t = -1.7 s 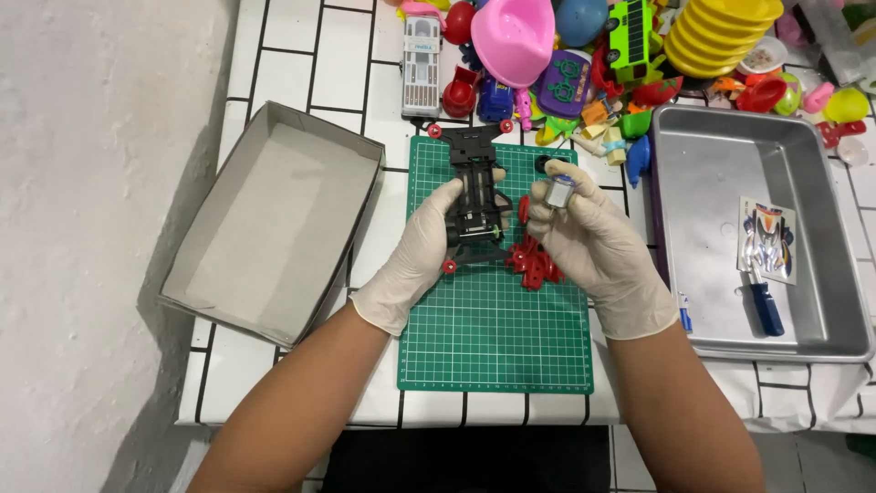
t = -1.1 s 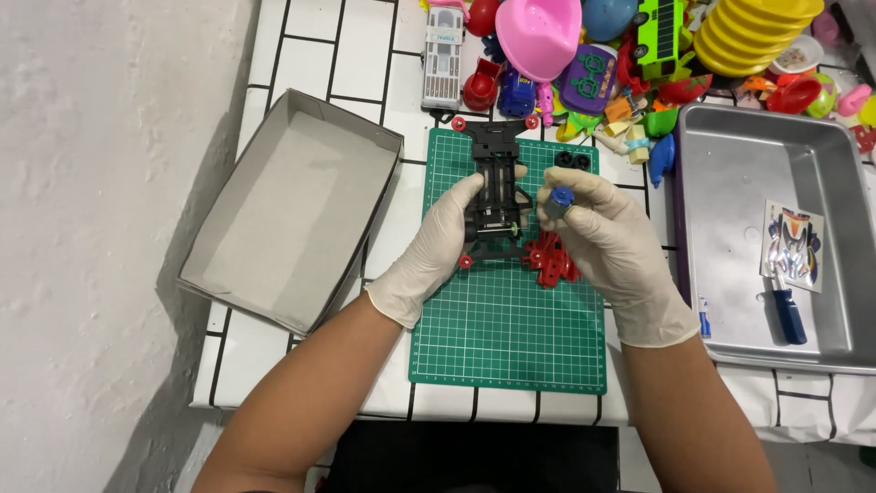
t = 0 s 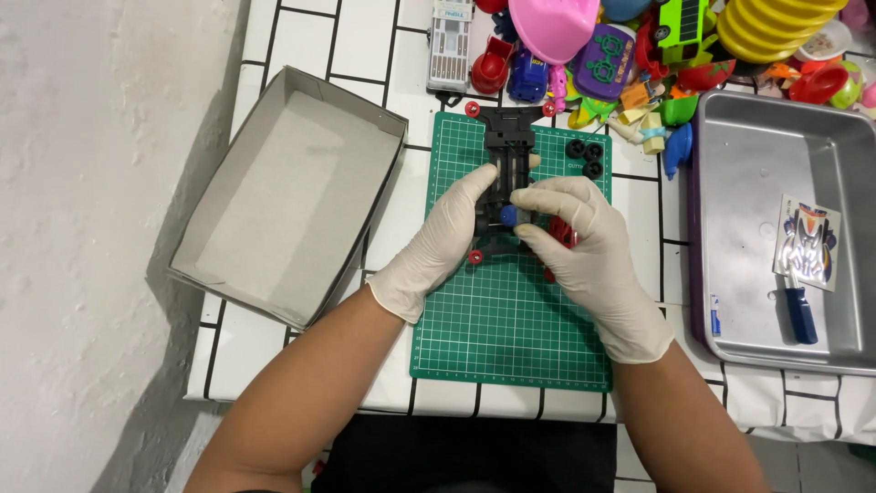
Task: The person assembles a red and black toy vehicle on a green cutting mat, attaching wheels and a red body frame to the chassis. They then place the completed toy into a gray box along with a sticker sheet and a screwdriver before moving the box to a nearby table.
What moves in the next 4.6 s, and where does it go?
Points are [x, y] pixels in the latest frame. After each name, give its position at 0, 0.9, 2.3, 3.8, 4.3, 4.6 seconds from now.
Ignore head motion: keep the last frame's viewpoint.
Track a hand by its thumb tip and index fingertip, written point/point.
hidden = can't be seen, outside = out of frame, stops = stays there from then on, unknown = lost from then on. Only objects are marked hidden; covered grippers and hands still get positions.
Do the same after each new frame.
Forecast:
black toy car chassis: [508, 178] [508, 180] [505, 179] [532, 155] [549, 184] [548, 192]
small silver and blue motor: [513, 215] [507, 216] [497, 212] [519, 193] [535, 219] [537, 225]
left hand: [505, 155]/[531, 169] [510, 161]/[534, 178] [523, 157]/[534, 180] [525, 203]/[522, 190] [535, 225]/[535, 197] [538, 232]/[538, 204]
right hand: [512, 229]/[520, 196] [509, 224]/[509, 195] [509, 221]/[504, 207] [524, 203]/[577, 139] [570, 176]/[618, 118] [556, 178]/[591, 124]

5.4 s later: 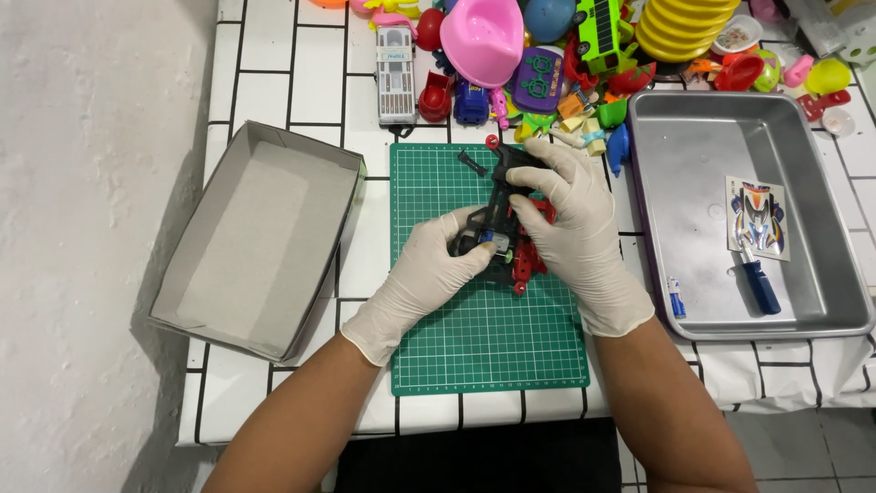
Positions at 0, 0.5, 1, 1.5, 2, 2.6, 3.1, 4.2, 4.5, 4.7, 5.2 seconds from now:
black toy car chassis: [498, 212] [494, 219] [492, 223] [495, 227] [494, 230] [477, 258] [451, 284] [460, 282] stops
small silver and blue motor: [494, 241] [491, 247] [491, 251] [495, 255] [492, 258] [478, 285] [453, 307] stops
left hand: [498, 243]/[502, 214] [497, 252]/[492, 181] [497, 260]/[500, 189] [499, 262]/[503, 190] [477, 231]/[486, 192] [415, 178]/[442, 156] [397, 186]/[420, 141] [412, 173]/[427, 151] [414, 175]/[430, 159] [415, 174]/[431, 161] [421, 177]/[438, 166]
right hand: [510, 194]/[509, 172] [508, 198]/[503, 177] [507, 201]/[506, 183] [513, 198]/[506, 178] [513, 201]/[513, 166] [487, 226]/[483, 191] [461, 254]/[445, 226] [585, 157]/[586, 167] [551, 176]/[556, 162] [548, 174]/[554, 152] [537, 166]/[545, 135]

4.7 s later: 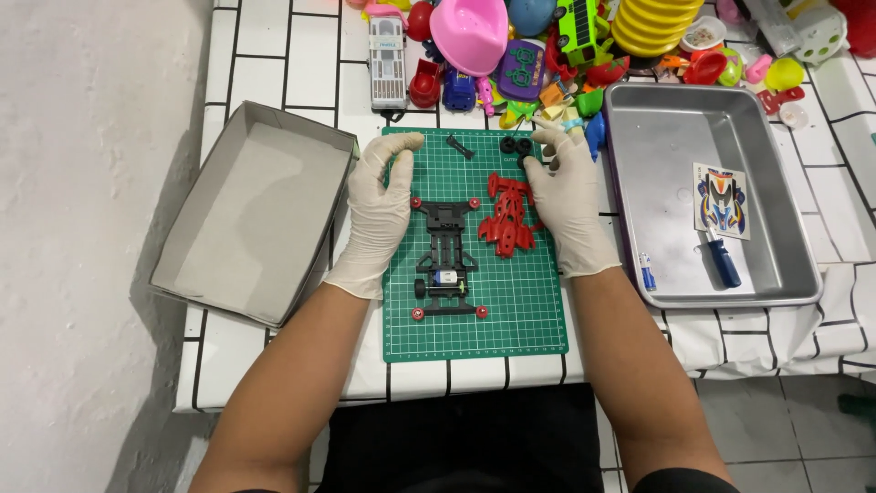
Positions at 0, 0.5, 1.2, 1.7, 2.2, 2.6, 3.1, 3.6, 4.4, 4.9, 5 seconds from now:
black toy wheel: [523, 163] hidden hidden [527, 161] [527, 158] [531, 187] [488, 288] stops
black toy wheel with metal axle: [508, 144] [508, 144] [501, 155] stops
left hand: [405, 149]/[419, 136] [410, 153]/[426, 142] [415, 154]/[431, 147] [419, 156]/[434, 150] [418, 161]/[435, 156] [421, 224]/[433, 220] [443, 321]/[440, 267] [450, 317]/[452, 264] [464, 321]/[454, 270] stops
right hand: [529, 157]/[535, 136] [519, 149]/[526, 120] [501, 141]/[502, 127] [525, 163]/[535, 150] [520, 165]/[530, 149] [528, 202]/[531, 170] [487, 301]/[481, 271] [481, 296]/[480, 270] [481, 300]/[479, 275] [489, 297]/[485, 273] [489, 300]/[485, 277]

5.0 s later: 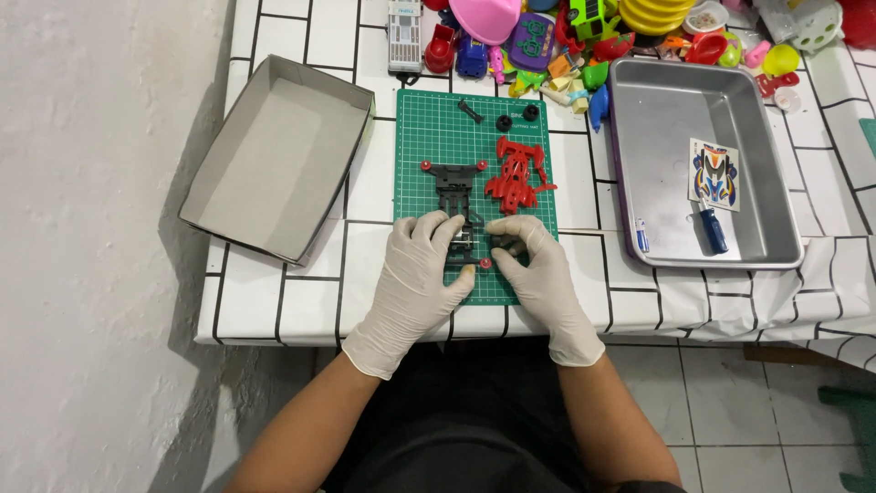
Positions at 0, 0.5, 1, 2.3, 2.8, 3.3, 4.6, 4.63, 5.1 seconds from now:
right hand: [492, 251]/[489, 229] [485, 251]/[483, 229] [483, 251]/[485, 230] [476, 250]/[481, 231] [475, 250]/[481, 230] [478, 248]/[481, 229] [489, 246]/[485, 228] [490, 246]/[485, 227] [483, 271]/[487, 236]

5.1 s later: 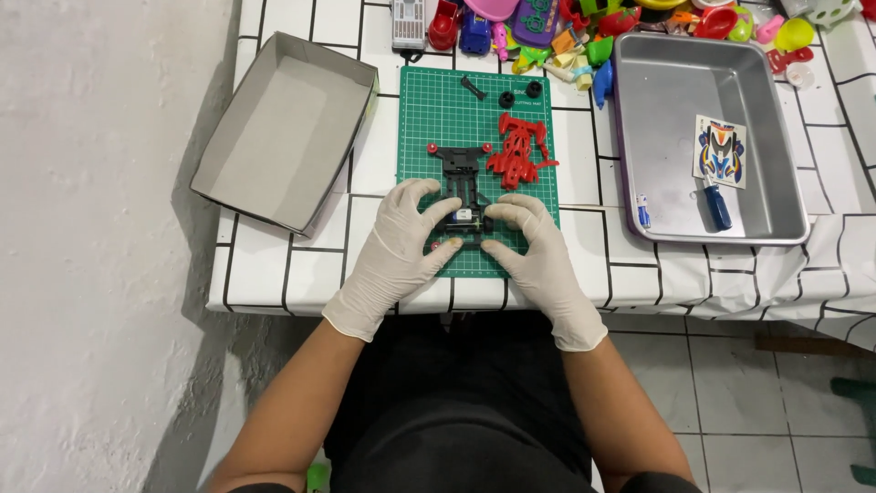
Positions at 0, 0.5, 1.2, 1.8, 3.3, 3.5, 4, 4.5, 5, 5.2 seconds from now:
black toy car chassis: [461, 194] [462, 196] [462, 206] [459, 213] [459, 221] [459, 227] [459, 225] [456, 192] [456, 206] [456, 194]
small silver and blue motor: [463, 215] [462, 217] [462, 224] [459, 231] [458, 242] [458, 250] [458, 248] [457, 215] [457, 229] [456, 217]
left hand: [463, 243]/[459, 202] [465, 247]/[455, 203] [429, 212]/[439, 193] [425, 209]/[435, 189] stops
right hand: [483, 243]/[487, 208] [480, 245]/[487, 216] [493, 235]/[485, 223] [466, 257]/[466, 222] [461, 283]/[459, 230] [463, 290]/[461, 239] [462, 290]/[461, 238] [459, 255]/[461, 207] [463, 270]/[462, 221] [464, 257]/[462, 208]

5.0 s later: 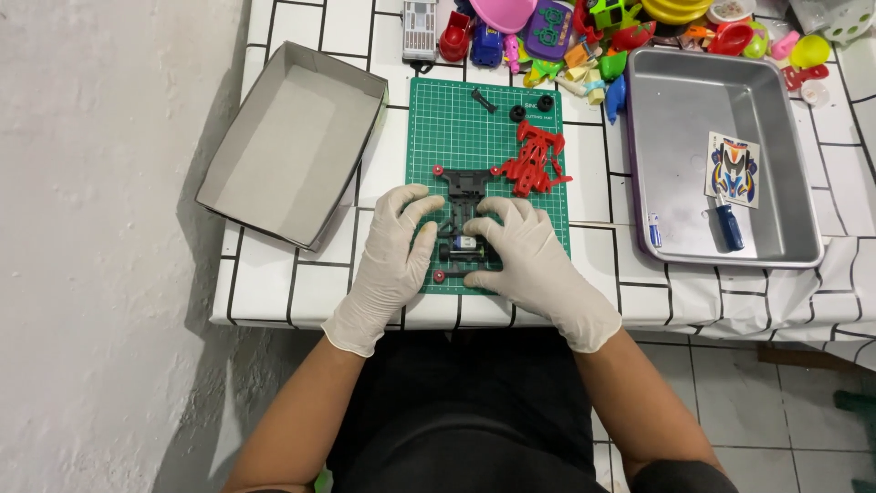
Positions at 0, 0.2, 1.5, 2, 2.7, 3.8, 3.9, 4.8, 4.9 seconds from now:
black toy car chassis: [465, 219] [465, 207] [473, 210] [472, 215] [463, 162] [455, 134] [455, 134] [465, 140] [468, 140]
small silver and blue motor: [465, 242] [465, 231] [469, 234] [470, 234] [458, 185] [448, 156] [448, 156] [457, 162] [461, 163]
black toy wheel: hidden hidden [498, 241] [497, 244] [479, 196] [476, 169] [476, 169] [485, 174] [488, 176]
black toy wheel with metal axle: [517, 114] [517, 114] [536, 75] [564, 93] [556, 99] [528, 116] [526, 117] [530, 107] [528, 107]
left hand: [432, 222]/[442, 199] [431, 222]/[442, 200] [532, 89]/[529, 79] [458, 194]/[434, 188] [448, 144]/[437, 150] [445, 113]/[442, 96] [445, 111]/[441, 95] [456, 118]/[450, 99] [458, 117]/[453, 98]
right hand: [471, 285]/[471, 235] [472, 272]/[472, 223] [521, 107]/[541, 59] [543, 98]/[560, 71] [536, 104]/[548, 74] [515, 129]/[524, 105] [513, 130]/[521, 104] [521, 120]/[525, 93] [521, 121]/[525, 92]

